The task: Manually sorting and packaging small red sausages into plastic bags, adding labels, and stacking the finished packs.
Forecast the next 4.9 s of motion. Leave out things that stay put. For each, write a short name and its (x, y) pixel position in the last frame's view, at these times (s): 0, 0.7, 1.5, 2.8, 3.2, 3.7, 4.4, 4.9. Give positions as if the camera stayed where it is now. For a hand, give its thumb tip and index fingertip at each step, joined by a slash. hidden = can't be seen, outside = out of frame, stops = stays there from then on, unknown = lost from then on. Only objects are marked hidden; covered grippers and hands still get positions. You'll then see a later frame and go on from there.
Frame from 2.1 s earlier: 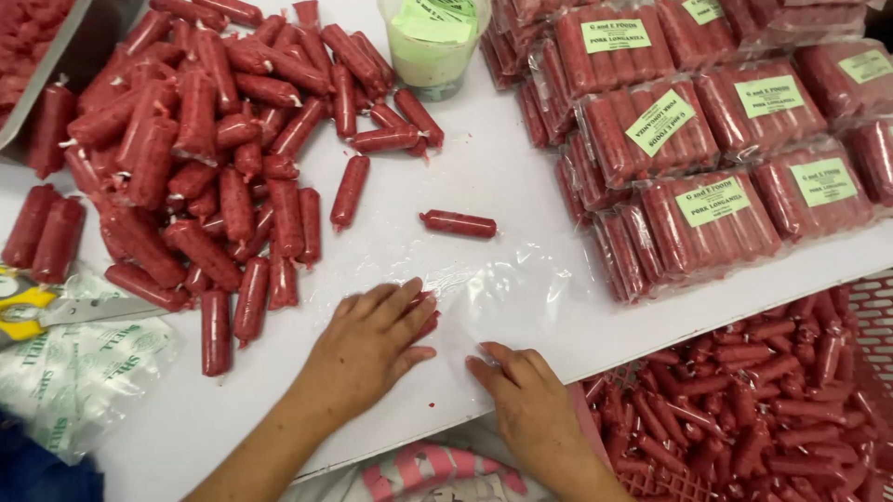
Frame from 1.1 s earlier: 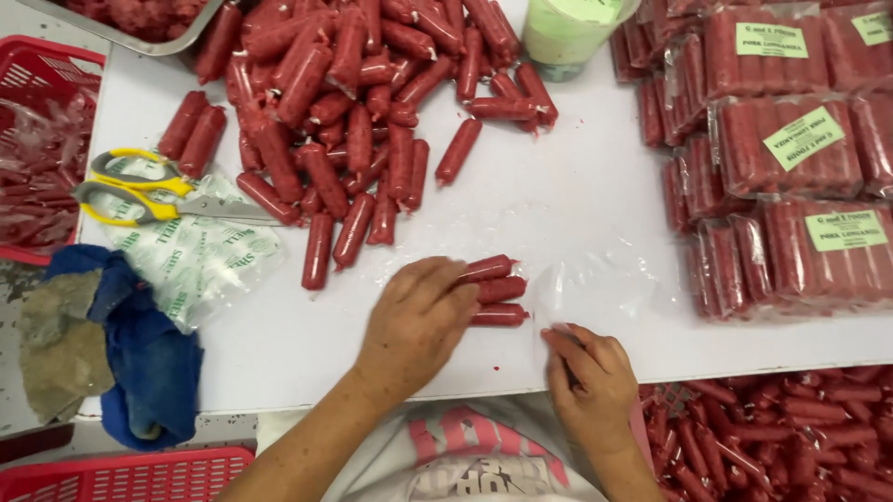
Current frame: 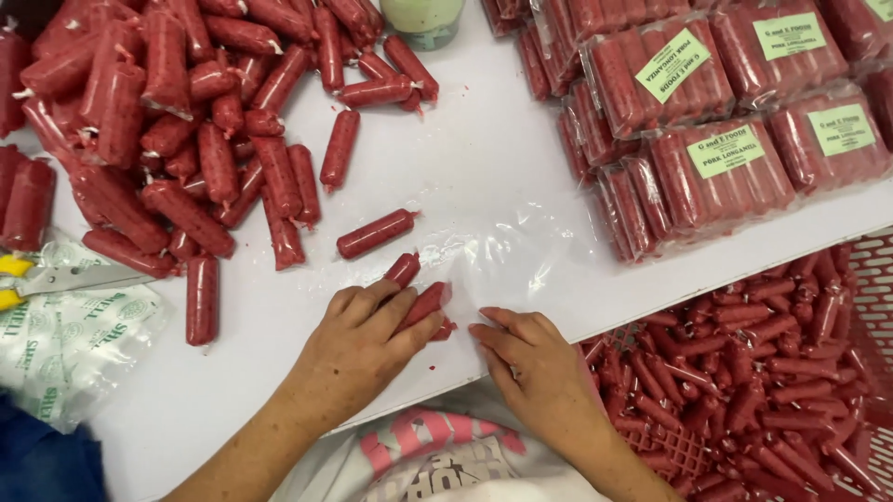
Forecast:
clear plastic bag: (516, 259) (512, 266) (545, 272) (428, 283) (428, 276) (422, 289) (432, 276) (455, 236)
bunch of red sausages: (416, 301) (402, 212) (470, 348) (473, 282) (463, 282) (460, 288) (457, 281) (478, 232)
red sausage: (377, 233) (376, 197) hidden (444, 252) (429, 245) (427, 246) (423, 238) (435, 202)
red sausage: (201, 298) (201, 298) (201, 298) (201, 298) (201, 298) (199, 291) (447, 270) hidden
left hand: (413, 328)/(437, 314) (385, 243)/(419, 227) (473, 366)/(481, 318) (449, 324)/(454, 284) (453, 322)/(447, 300) (219, 326)/(184, 291) (444, 303)/(448, 284) (444, 265)/(450, 259)
right hand: (487, 351)/(474, 329) (505, 354)/(467, 335) (516, 374)/(479, 315) (508, 262)/(503, 238) (479, 273)/(485, 246) (475, 280)/(475, 249) (484, 268)/(479, 220) (492, 166)/(465, 133)

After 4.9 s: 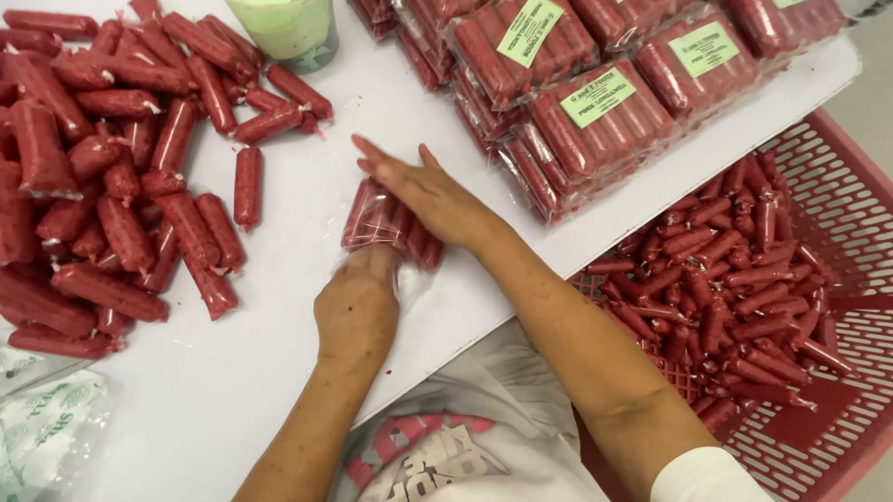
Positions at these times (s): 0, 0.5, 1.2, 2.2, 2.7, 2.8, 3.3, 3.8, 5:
clear plastic bag: (388, 240) (399, 233) (403, 248) (391, 278) (391, 278) (391, 278) (391, 278) (390, 282) (408, 282)
bunch of red sausages: (406, 231) (415, 222) (420, 238) (424, 275) (424, 275) (424, 275) (424, 275) (419, 280) (436, 282)
red sausage: (359, 213) (364, 206) (367, 209) (403, 225) (403, 225) (403, 225) (403, 225) (395, 231) (398, 235)
green paper label: hidden hidden hidden hidden outside outside (206, 220) (217, 350) (404, 272)
left hand: (381, 271)/(386, 264) (335, 288)/(329, 300) (391, 263)/(396, 223) outside unknown
right hand: (379, 168)/(354, 142) (367, 285)/(308, 246) (390, 338)/(379, 321) (347, 137)/(335, 85) (287, 1)/outside outside (223, 201)/(219, 191) (374, 354)/(357, 237) (429, 301)/(387, 234)

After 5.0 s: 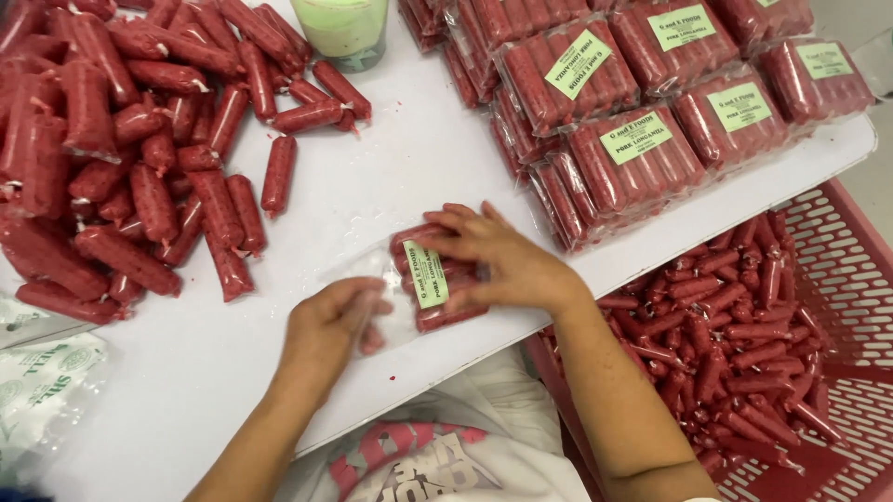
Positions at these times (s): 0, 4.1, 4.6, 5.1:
clear plastic bag: (419, 286) hidden hidden outside
right hand: (449, 305)/(416, 235) (783, 85)/(732, 65) (263, 479)/(223, 475) outside/(87, 451)

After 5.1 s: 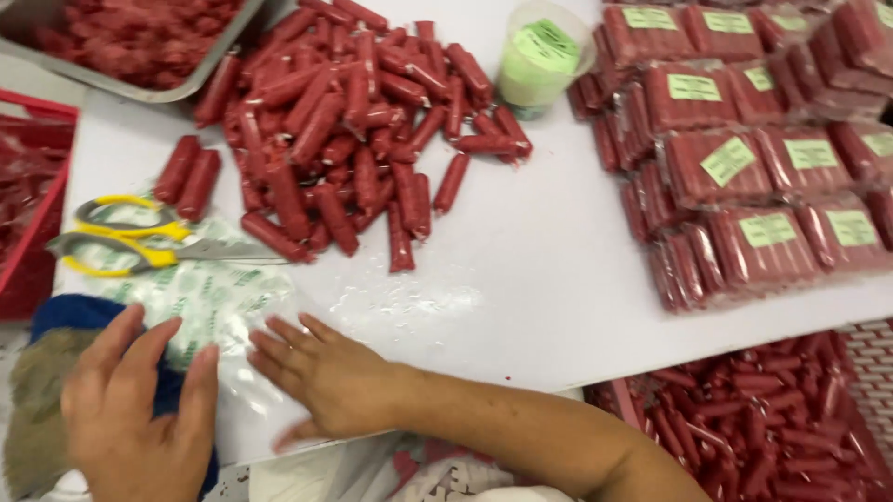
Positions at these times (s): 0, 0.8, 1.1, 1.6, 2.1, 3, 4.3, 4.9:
clear plastic bag: (258, 370) (597, 263) (588, 263) (577, 268) (575, 261) (577, 257) (590, 266) (589, 267)
red sausage: (451, 183) (451, 183) (451, 183) (451, 183) (451, 183) (478, 238) (475, 247) (475, 247)
bunch of red sausages: hidden hidden hidden hidden (432, 138) (503, 258) (513, 302) (502, 309)
left hand: (213, 350)/(179, 324) (548, 295)/(521, 264) (473, 181)/(466, 139) (423, 158)/(423, 137) (438, 147)/(450, 127) (505, 286)/(517, 241) (511, 334)/(511, 310) (496, 221)/(505, 206)
right hand: (278, 442)/(254, 358) (547, 322)/(572, 267) (552, 327)/(555, 289) (551, 321)/(547, 321) (558, 321)/(551, 317) (549, 326)/(555, 297) (581, 342)/(546, 308) (573, 330)/(553, 317)

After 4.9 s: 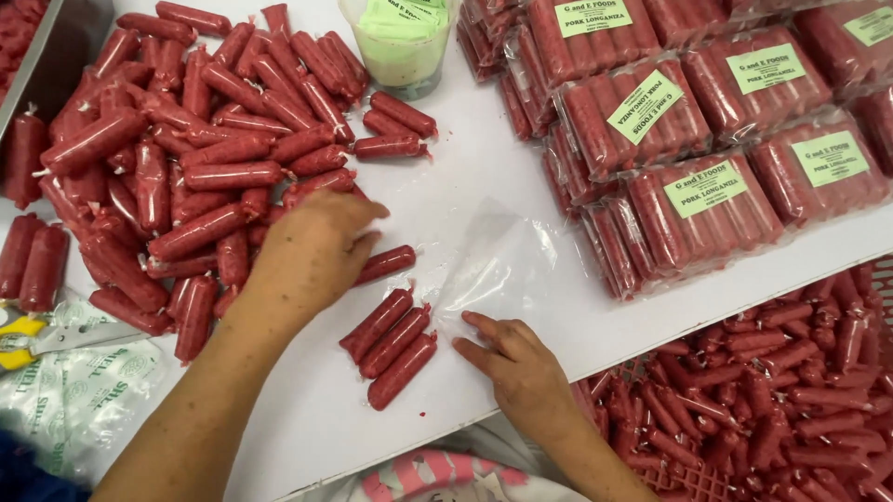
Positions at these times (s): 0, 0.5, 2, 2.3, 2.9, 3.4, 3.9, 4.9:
clear plastic bag: (498, 268) (504, 265) (490, 262) (489, 264) (495, 276) (449, 286) (433, 325) (405, 324)
bunch of red sausages: (393, 343) (393, 343) (387, 334) (464, 378) (429, 363) (426, 349) (464, 318) (434, 306)
left hand: (375, 238)/(385, 216) (399, 148)/(407, 133) (391, 377)/(413, 319) (458, 423)/(471, 330) (440, 386)/(435, 323) (436, 380)/(447, 331) (399, 379)/(396, 308) (372, 380)/(386, 364)
right hand: (490, 346)/(458, 338) (481, 350)/(459, 332) (495, 364)/(449, 323) (474, 363)/(460, 314) (494, 380)/(444, 315) (447, 393)/(409, 334) (413, 429)/(351, 399) (473, 309)/(459, 278)

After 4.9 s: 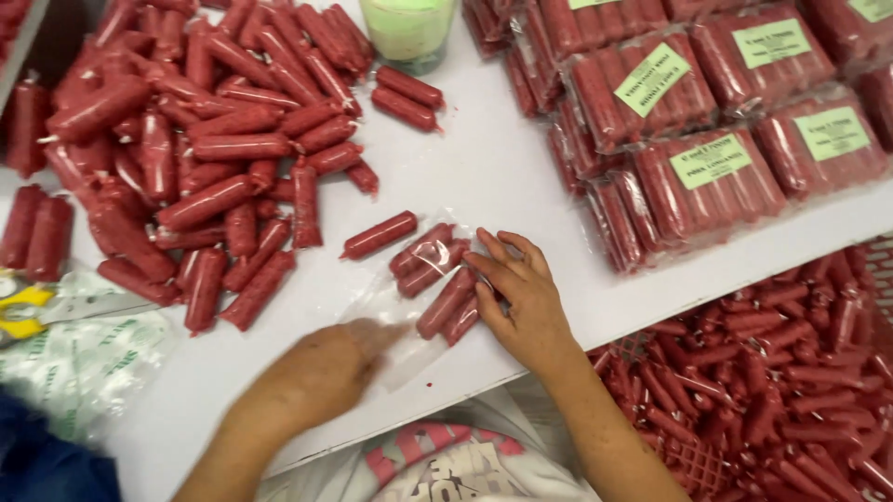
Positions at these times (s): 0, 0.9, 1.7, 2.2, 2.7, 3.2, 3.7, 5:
clear plastic bag: (412, 300) (408, 303) (425, 306) (420, 313) (424, 316) (401, 321) (420, 333) (430, 310)
bunch of red sausages: (441, 282) (444, 281) (447, 282) (450, 289) (443, 294) (420, 301) (431, 304) (437, 279)
red sausage: (306, 204) (353, 366) (444, 288) (447, 295) (442, 298) (418, 308) (429, 309) (437, 279)
left hand: (379, 354)/(393, 339) (341, 394)/(342, 352) (372, 326)/(329, 294) (203, 397)/(181, 413) (358, 306)/(351, 301) outside (154, 449)/(51, 436) (409, 353)/(400, 323)
right hand: (479, 285)/(466, 254) (487, 284)/(475, 235) (489, 285)/(476, 233) (482, 313)/(496, 257) (451, 369)/(465, 320) (379, 417)/(388, 359) (444, 391)/(417, 355) (474, 372)/(470, 349)

